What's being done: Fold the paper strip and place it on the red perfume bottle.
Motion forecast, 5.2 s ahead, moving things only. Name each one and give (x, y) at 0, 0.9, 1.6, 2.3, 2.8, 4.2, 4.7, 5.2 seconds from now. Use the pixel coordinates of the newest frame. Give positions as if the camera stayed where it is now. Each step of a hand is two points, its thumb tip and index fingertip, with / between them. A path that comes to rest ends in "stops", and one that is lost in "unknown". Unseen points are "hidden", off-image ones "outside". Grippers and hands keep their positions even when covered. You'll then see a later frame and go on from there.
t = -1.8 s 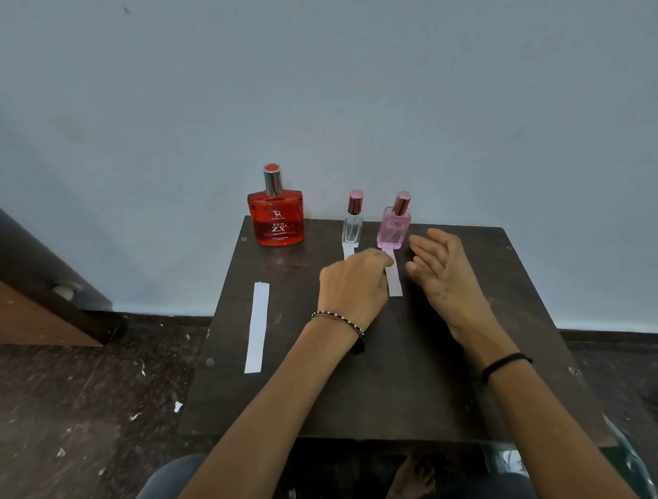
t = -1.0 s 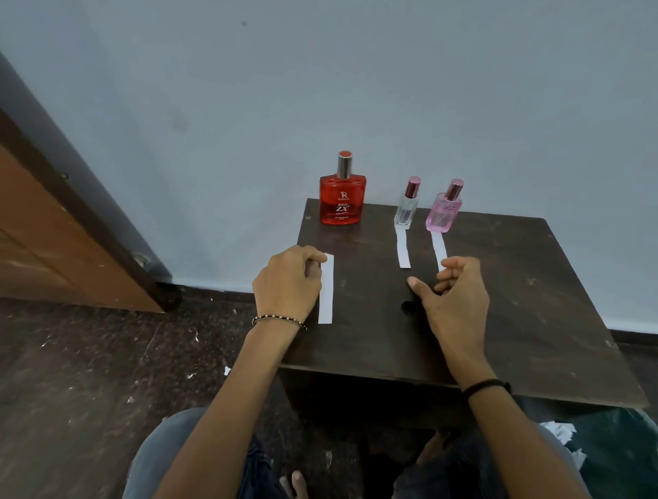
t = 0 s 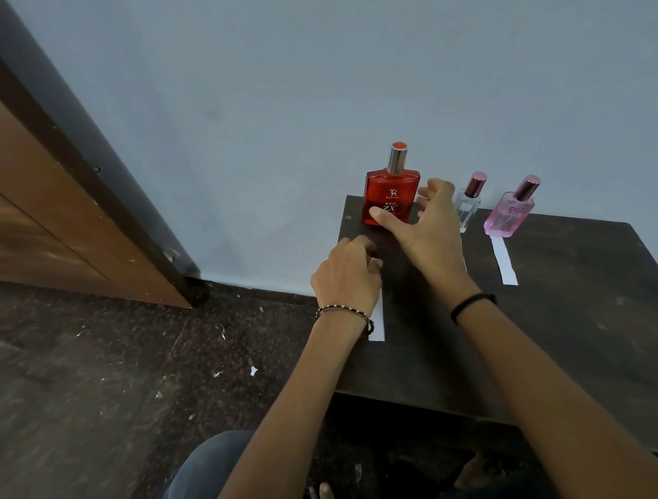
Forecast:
red perfume bottle: (391, 198) (448, 226) (464, 292) (486, 280) (490, 276) hidden hidden (559, 293)
silver perfume cap: (397, 157) (476, 165) (449, 228) (465, 220) (463, 219) (442, 215) stops
white paper strip: (377, 302) (393, 295) (474, 238) (478, 231) (474, 230) (444, 267) stops
left hand: (377, 250)/(372, 241) (389, 243)/(389, 247) (446, 212)/(457, 232) (458, 219)/(463, 229) (460, 215)/(465, 225) (447, 205)/(446, 221) (448, 209)/(444, 218) (448, 207)/(444, 216)
right hand: (373, 210)/(424, 180) (428, 226)/(457, 195) (453, 287)/(438, 268) (469, 283)/(473, 249) (459, 292)/(480, 249) unknown

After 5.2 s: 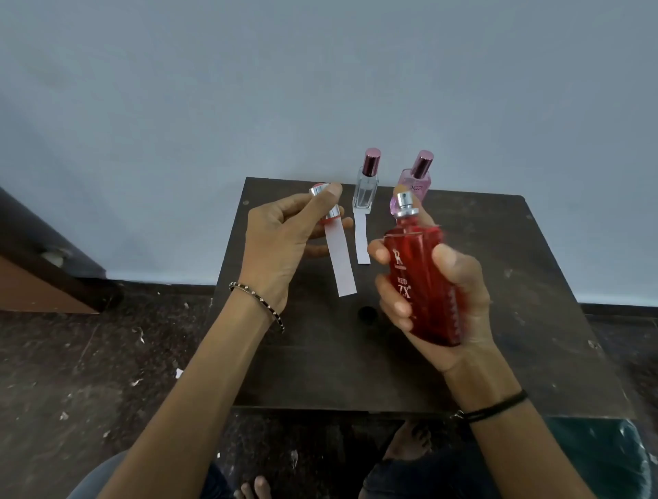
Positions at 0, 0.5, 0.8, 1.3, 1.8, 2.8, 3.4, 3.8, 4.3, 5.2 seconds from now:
red perfume bottle: (424, 284) (364, 284) (363, 284) (361, 283) (361, 282) (448, 259) (429, 259) (411, 268) (361, 275) (350, 263)
silver perfume cap: (326, 202) (323, 202) (326, 204) (332, 207) (335, 207) (311, 202) (309, 203) (308, 210) (311, 211) (320, 202)
white paper strip: (340, 256) (337, 248) (337, 250) (338, 253) (338, 253) (340, 247) (338, 252) (329, 257) (323, 238) hidden
left hand: (333, 189)/(336, 199) (333, 195)/(331, 196) (336, 196)/(332, 200) (342, 200)/(335, 202) (343, 200)/(338, 203) (317, 188)/(321, 199) (315, 190)/(319, 205) (317, 195)/(318, 214) (312, 190)/(320, 215) (334, 185)/(319, 233)
right hand: (422, 256)/(385, 203) (327, 305)/(346, 236) (330, 303)/(351, 235) (327, 304)/(349, 239) (325, 300)/(349, 234) (476, 217)/(408, 210) (430, 251)/(402, 247) (421, 261)/(390, 268) (365, 265)/(352, 272) (362, 255)/(382, 228)

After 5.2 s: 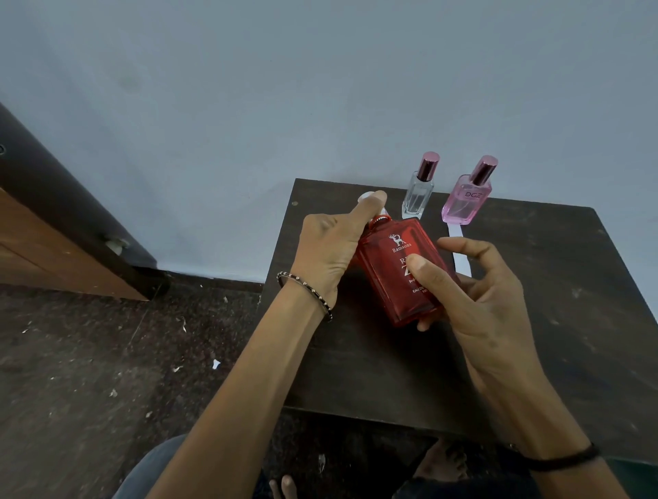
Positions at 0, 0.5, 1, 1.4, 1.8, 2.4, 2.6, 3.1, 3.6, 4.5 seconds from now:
red perfume bottle: (405, 271) (406, 263) (461, 263) (565, 265) (638, 265) (637, 260) (634, 261) (637, 259) (617, 236) (540, 194)
silver perfume cap: (373, 206) (374, 200) (446, 188) (568, 184) outside outside outside outside (655, 168) (560, 147)
white paper strip: hidden hidden (408, 275) (466, 291) (531, 282) (537, 262) (539, 261) (541, 249) (537, 249) (535, 258)
left hand: (391, 189)/(368, 237) (387, 190)/(381, 230) (399, 226)/(413, 229) (460, 252)/(471, 241) (530, 243)/(543, 238) (515, 243)/(527, 234) (536, 273)/(525, 251) (550, 266)/(526, 235) (547, 267)/(533, 235) (536, 262)/(526, 244)
right hand: (421, 263)/(441, 236) (417, 257)/(445, 231) (486, 267)/(486, 236) (602, 271)/(581, 246) outside/(652, 258) outside outside/(655, 254) outside/(653, 251) (641, 243)/(636, 231) (539, 207)/(544, 182)

